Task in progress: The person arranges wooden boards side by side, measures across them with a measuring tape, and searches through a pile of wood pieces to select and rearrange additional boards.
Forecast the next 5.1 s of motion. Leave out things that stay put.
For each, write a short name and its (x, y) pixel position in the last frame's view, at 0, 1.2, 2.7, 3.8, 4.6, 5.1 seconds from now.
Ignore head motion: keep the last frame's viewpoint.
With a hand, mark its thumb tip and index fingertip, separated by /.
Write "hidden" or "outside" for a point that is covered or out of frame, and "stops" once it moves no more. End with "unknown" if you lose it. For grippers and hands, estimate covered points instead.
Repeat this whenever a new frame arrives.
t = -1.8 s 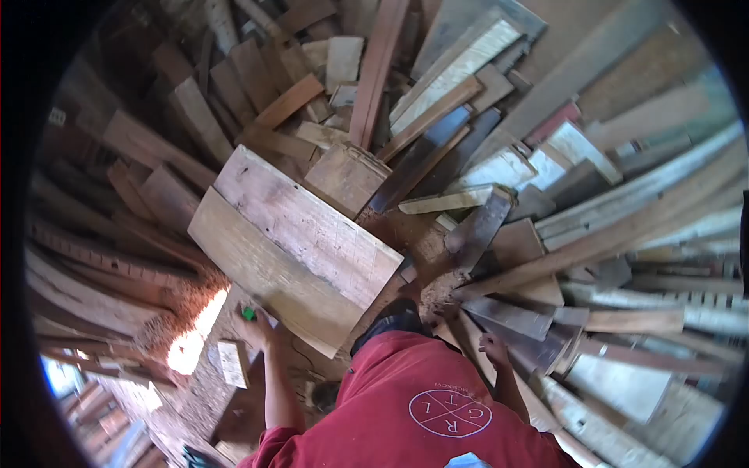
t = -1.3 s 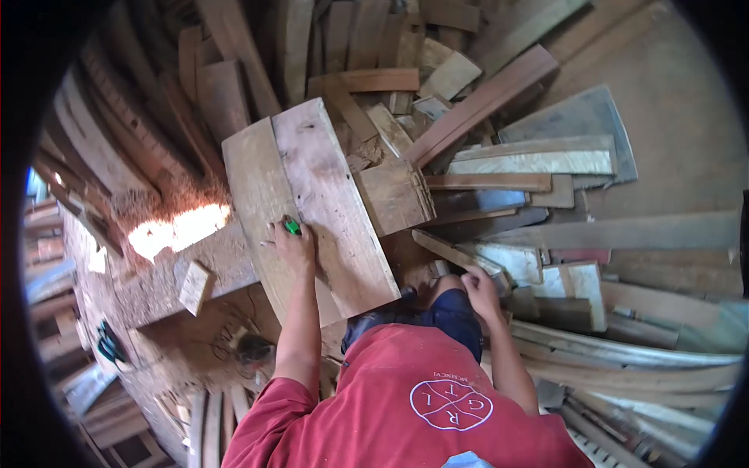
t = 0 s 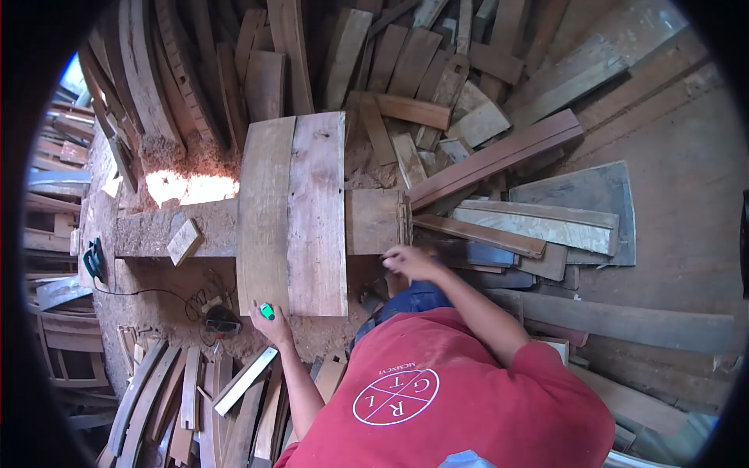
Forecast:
green tape measure: (267, 311) (392, 178) (336, 172) (330, 327) (332, 322) (382, 323)
wide grey-stained board: (412, 64) (412, 64) (412, 18) (337, 220) (339, 217) (388, 217)
left hand: (275, 308)/(258, 302) (397, 179)/(384, 168) (345, 169)/(318, 161) (338, 319)/(337, 320) (336, 316)/(339, 318) (388, 314)/(388, 313)
right hand: (387, 262)/(387, 258) (416, 65)/(422, 61) outside (330, 122)/(328, 112) (332, 114)/(330, 115) (372, 115)/(368, 111)

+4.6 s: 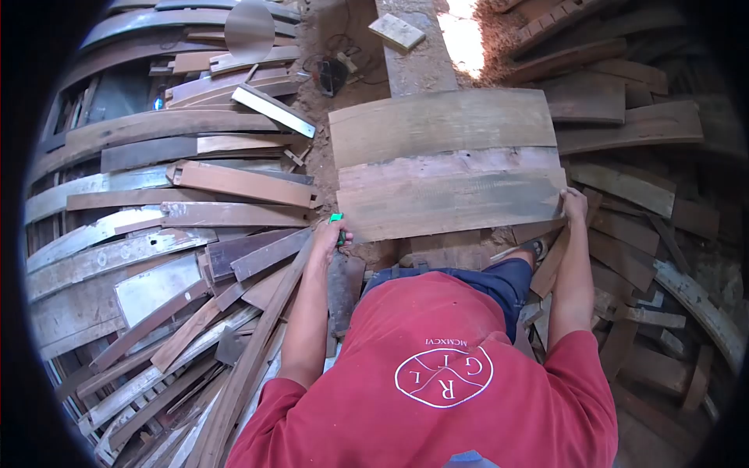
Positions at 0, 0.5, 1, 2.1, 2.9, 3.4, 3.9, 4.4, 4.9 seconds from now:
green tape measure: (337, 219) (344, 268) (335, 245) (456, 190) (458, 189) (438, 192) (432, 154) stops
wide grey-stained board: (452, 205) (456, 254) (454, 241) stops
narrow light board with scribed lines: (620, 260) (620, 260) (620, 260) (626, 258) (659, 287) (558, 182) (466, 92) (444, 73) (424, 69)
left hand: (344, 222)/(343, 225) (353, 274)/(354, 273) (345, 250)/(346, 253) (465, 185)/(452, 170) (469, 188)/(462, 176) (451, 194)/(441, 186) (456, 163)/(452, 150) (453, 158)/(453, 142) (452, 157)/(453, 141)
right hand: (562, 190)/(561, 187) (562, 237)/(566, 230) (554, 229)/(558, 226) (638, 277)/(650, 283) (638, 354)/(651, 339) (639, 295)/(652, 285) (571, 109)/(572, 105) (538, 66)/(547, 71) (454, 57)/(472, 53)

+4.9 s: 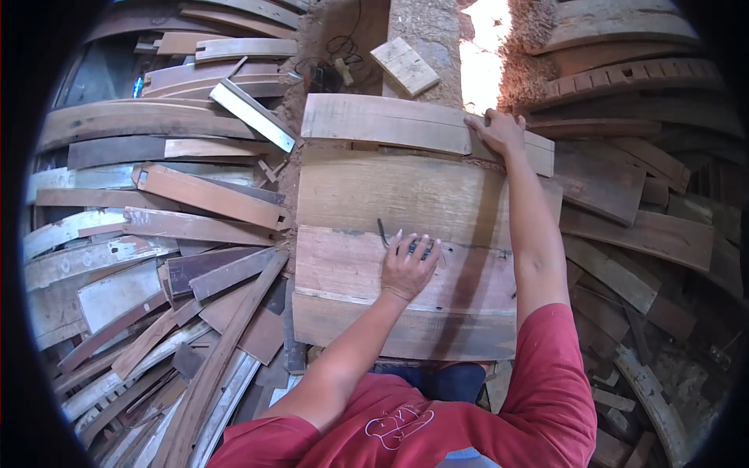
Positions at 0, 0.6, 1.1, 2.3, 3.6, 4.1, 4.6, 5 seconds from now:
narrow light board with scribed lines: (426, 128) (426, 136) (432, 137) (423, 137) (408, 130) (415, 135) (415, 134) (435, 130)
right hand: (468, 122)/(491, 116) (452, 126)/(483, 117) (436, 148)/(461, 116) (447, 154)/(465, 106) (439, 141)/(430, 114) (436, 161)/(429, 129) (440, 160)/(431, 128) (504, 255)/(530, 235)

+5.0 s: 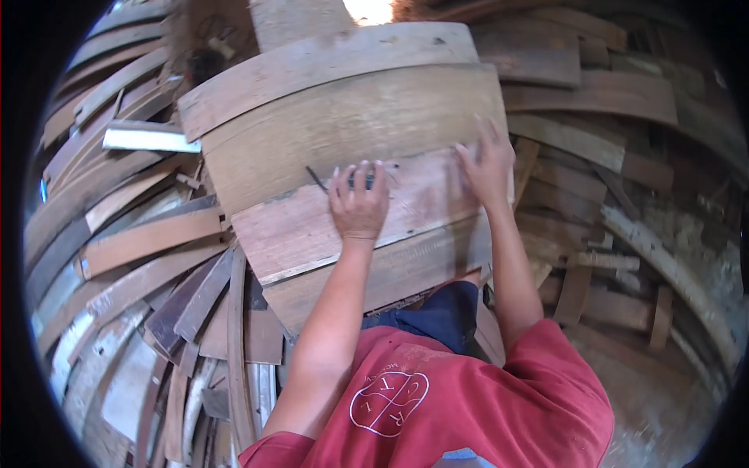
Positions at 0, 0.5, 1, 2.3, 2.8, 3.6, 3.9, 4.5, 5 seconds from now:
green tape measure: (360, 180) (372, 184) (380, 187) (385, 188) (408, 201) (439, 219) (430, 222) (366, 246) (376, 261)
orange-brown grooved plank: (523, 170) (523, 170) (523, 170) (523, 170) (523, 170) (523, 170) (523, 170) (523, 170) (522, 194)
left hand: (380, 182)/(379, 164) (391, 185)/(391, 170) (392, 191)/(392, 177) (397, 181)/(376, 175) (404, 187)/(388, 174) (458, 214)/(431, 187) (444, 210)/(420, 186) (379, 238)/(351, 227) (381, 239)/(352, 226)
right hand: (457, 150)/(478, 120) (427, 296)/(445, 271) (413, 299)/(423, 281) (567, 239)/(574, 238) (569, 253)/(581, 248) (567, 265)/(574, 260) (551, 253)/(551, 249) (517, 175)/(522, 169) (505, 200)/(509, 203)

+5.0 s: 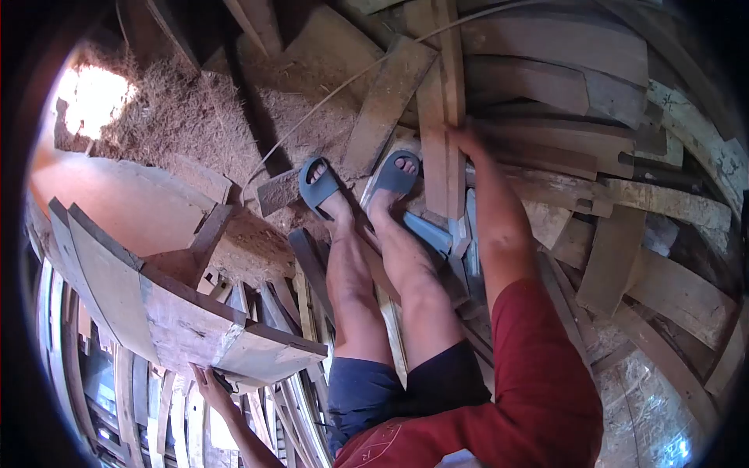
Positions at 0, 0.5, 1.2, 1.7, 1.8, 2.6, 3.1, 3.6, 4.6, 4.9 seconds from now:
orange-brown grooved plank: (442, 117) (504, 185) (568, 121) stops
short thin brown plank: (389, 103) (389, 103) (390, 103) (439, 171) (472, 181) (509, 141) stops
wide dusty brown board: (322, 56) (322, 56) (322, 56) (322, 56) (322, 56) (328, 62) (496, 131) (543, 78) (508, 45) (508, 45)
short white-painted wood piece: (386, 170) (386, 170) (386, 170) (386, 170) (386, 170) (386, 170) (386, 170) (386, 170) (400, 185) (401, 220)
right hand: (442, 120)/(462, 115) (527, 209)/(539, 183) (433, 65)/(434, 48) (473, 200)/(487, 160) (529, 235)/(550, 196) (379, 86)/(388, 69) (552, 152)/(568, 133) (625, 91)/(640, 70) (402, 171)/(400, 154) (412, 224)/(406, 215)

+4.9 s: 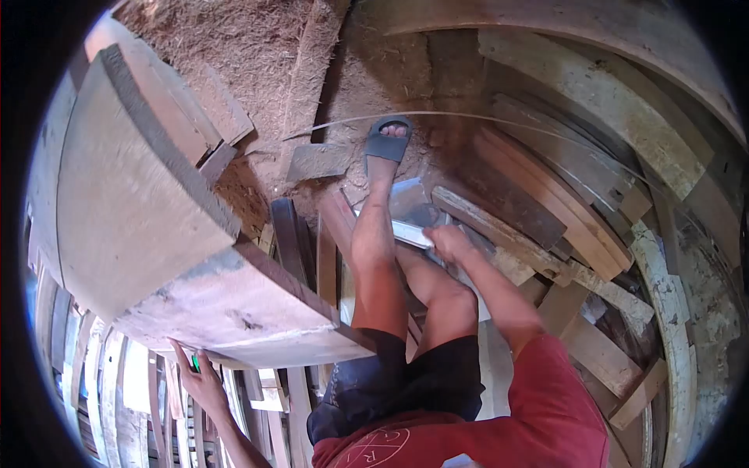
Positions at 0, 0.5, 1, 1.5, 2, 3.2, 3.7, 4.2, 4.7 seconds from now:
green tape measure: (195, 364) (197, 357) (190, 341) (190, 343) (196, 345) (264, 441) (262, 430) (262, 445) outside
short white-painted wood piece: (404, 232) (491, 248) (536, 183) stops
thick cream-colored plank: (603, 99) (603, 99) (603, 99) (603, 99) (603, 99) (643, 114) (674, 185) (695, 184) (726, 222)
left hand: (198, 354)/(170, 337) (201, 351)/(170, 337) (196, 342)/(168, 324) (197, 344)/(168, 325) (198, 350)/(169, 330) (267, 440)/(240, 410) (270, 426)/(244, 395) (267, 438)/(235, 403) (295, 464)/(261, 432)
right hand: (436, 247)/(432, 238) (537, 320)/(544, 306) (571, 334)/(577, 319) (523, 396)/(528, 384) (545, 385)/(550, 370) (675, 178)/(686, 176) (682, 240)/(688, 215) (679, 199)/(683, 190) (702, 124)/(707, 119)

